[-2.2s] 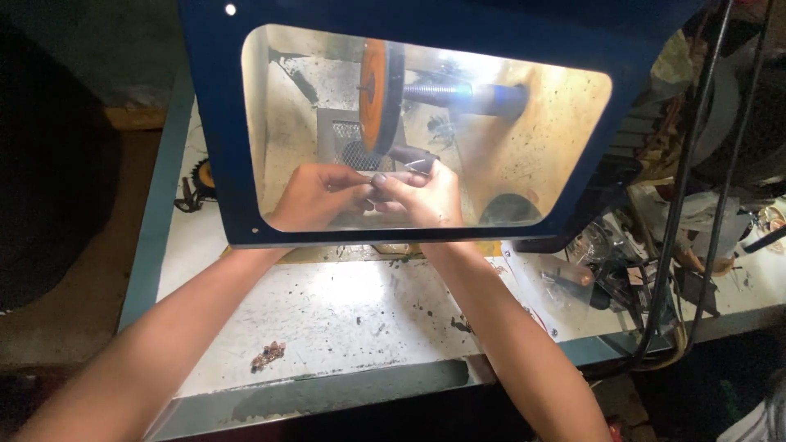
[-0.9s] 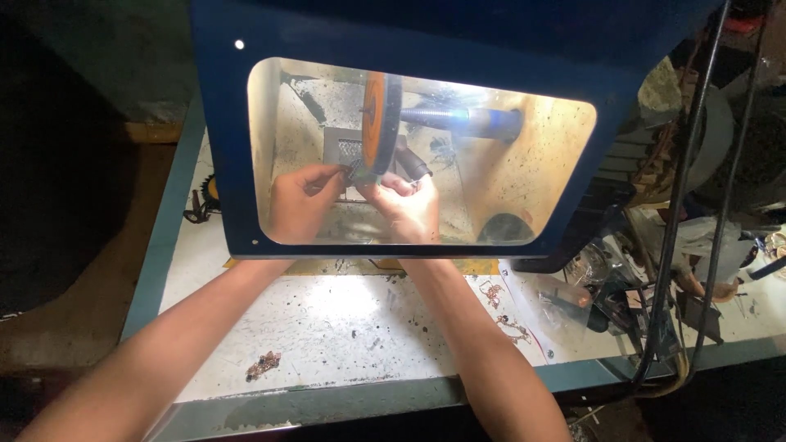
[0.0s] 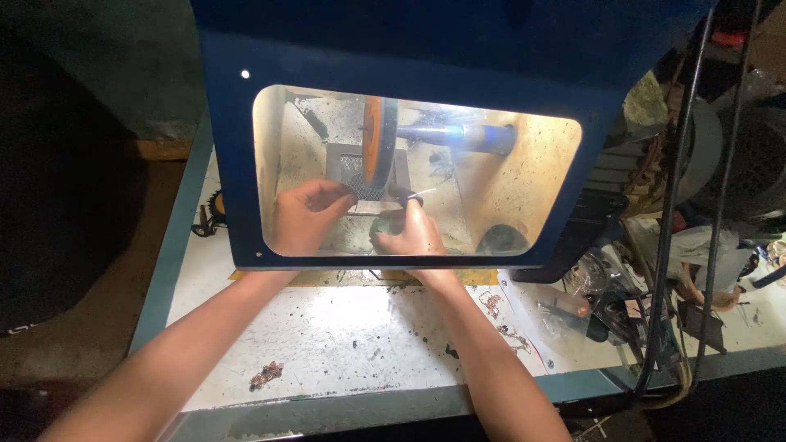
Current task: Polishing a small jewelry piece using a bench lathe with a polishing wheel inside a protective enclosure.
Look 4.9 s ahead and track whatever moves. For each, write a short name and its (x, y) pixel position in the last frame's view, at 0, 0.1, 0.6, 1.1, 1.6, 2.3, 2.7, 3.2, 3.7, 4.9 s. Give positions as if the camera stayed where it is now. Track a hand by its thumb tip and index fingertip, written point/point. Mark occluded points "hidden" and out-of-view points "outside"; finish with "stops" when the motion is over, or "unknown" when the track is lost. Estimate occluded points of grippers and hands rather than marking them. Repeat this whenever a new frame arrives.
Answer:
left hand: (354, 196)/(349, 184) (356, 199)/(351, 189) (363, 206)/(363, 197) (363, 201)/(360, 195) (354, 192)/(359, 190) (358, 190)/(353, 178) (359, 188)/(349, 177) (354, 187)/(340, 178) (360, 197)/(353, 186) (355, 204)/(358, 193)
right hand: (367, 235)/(388, 211) (370, 218)/(395, 199) (368, 208)/(391, 173) (368, 206)/(372, 197) (365, 209)/(366, 206) (371, 195)/(371, 197) (370, 193)/(372, 195) (364, 201)/(365, 202) (375, 196)/(371, 196) (369, 213)/(371, 211)

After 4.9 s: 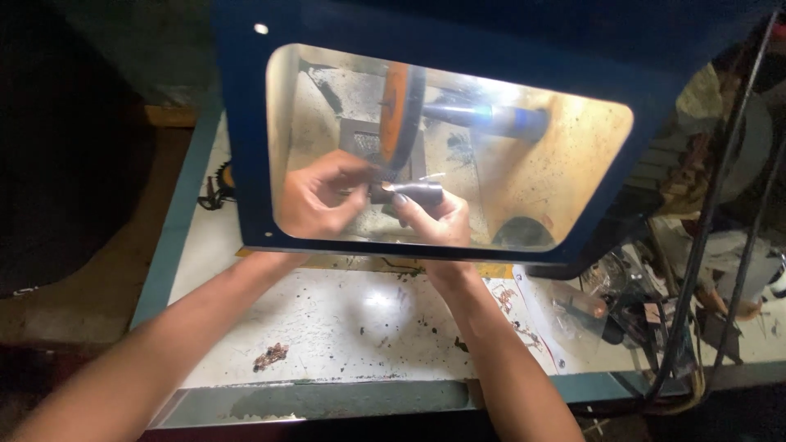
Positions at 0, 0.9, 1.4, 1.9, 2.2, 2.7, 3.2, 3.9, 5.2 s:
left hand: (373, 186)/(377, 174) (372, 195)/(379, 176) (381, 192)/(376, 166) (376, 181)/(369, 161) (376, 171)/(358, 159) (376, 171)/(356, 167) (377, 167)/(355, 157) (386, 181)/(385, 172) (374, 175)/(373, 160)
right hand: (387, 196)/(389, 194) (391, 186)/(392, 182) (391, 186)/(394, 179) (386, 185)/(426, 156) (383, 167)/(422, 150) (382, 169)/(397, 154) (379, 171)/(396, 159) (390, 186)/(415, 159) (370, 196)/(372, 185)

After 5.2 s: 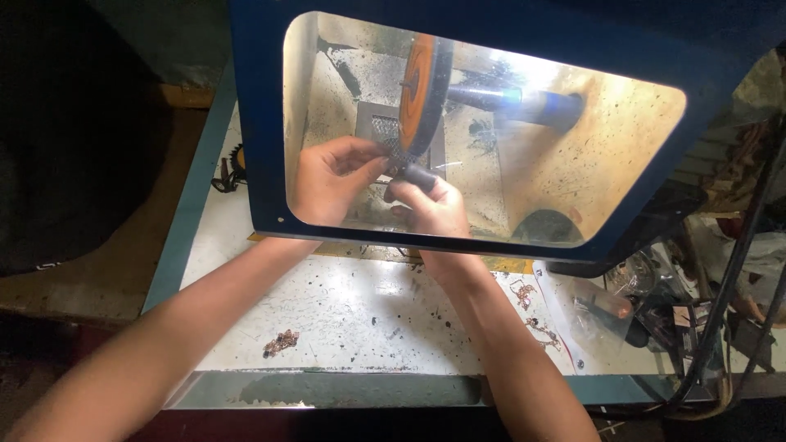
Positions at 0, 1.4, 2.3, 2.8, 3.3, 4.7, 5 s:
left hand: (391, 161)/(390, 145) (389, 142)/(384, 133) (386, 142)/(377, 131) (408, 160)/(398, 149) (403, 154)/(393, 145) (404, 160)/(399, 148) (404, 159)/(399, 149)
right hand: (386, 183)/(388, 171) (402, 158)/(410, 162) (379, 191)/(383, 178) (406, 180)/(405, 169) (395, 169)/(398, 155) (397, 165)/(400, 160) (406, 162)/(400, 168)

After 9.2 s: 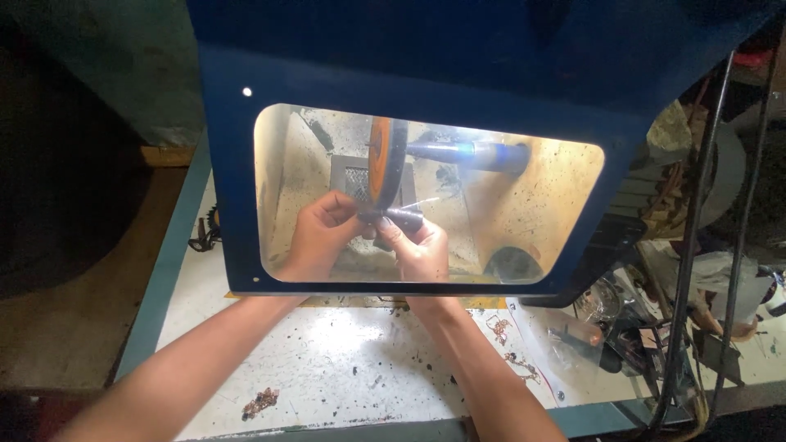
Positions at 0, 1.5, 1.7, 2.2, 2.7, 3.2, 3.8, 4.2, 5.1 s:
left hand: (379, 213)/(371, 209) (375, 217)/(373, 208) (374, 217)/(376, 209) (375, 217)/(372, 210) (369, 218)/(370, 210) (366, 221)/(368, 212) (370, 225)/(368, 230) (370, 224)/(364, 222) (369, 221)/(368, 218)
right hand: (367, 215)/(367, 208) (376, 222)/(375, 210) (377, 220)/(375, 208) (373, 220)/(375, 211) (373, 214)/(373, 210) (373, 215)/(371, 207) (373, 229)/(368, 218) (373, 241)/(370, 228) (360, 232)/(365, 224)

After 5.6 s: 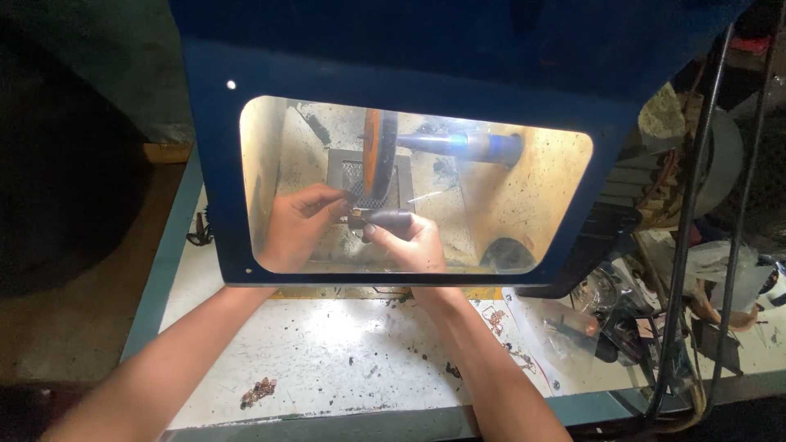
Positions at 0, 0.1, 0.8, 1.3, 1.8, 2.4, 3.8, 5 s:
left hand: (350, 197)/(354, 193) (348, 197)/(353, 192) (365, 208)/(370, 200) stops
right hand: (358, 230)/(363, 220) (356, 228)/(361, 218) (366, 210)/(369, 206) (365, 209)/(367, 203) stops

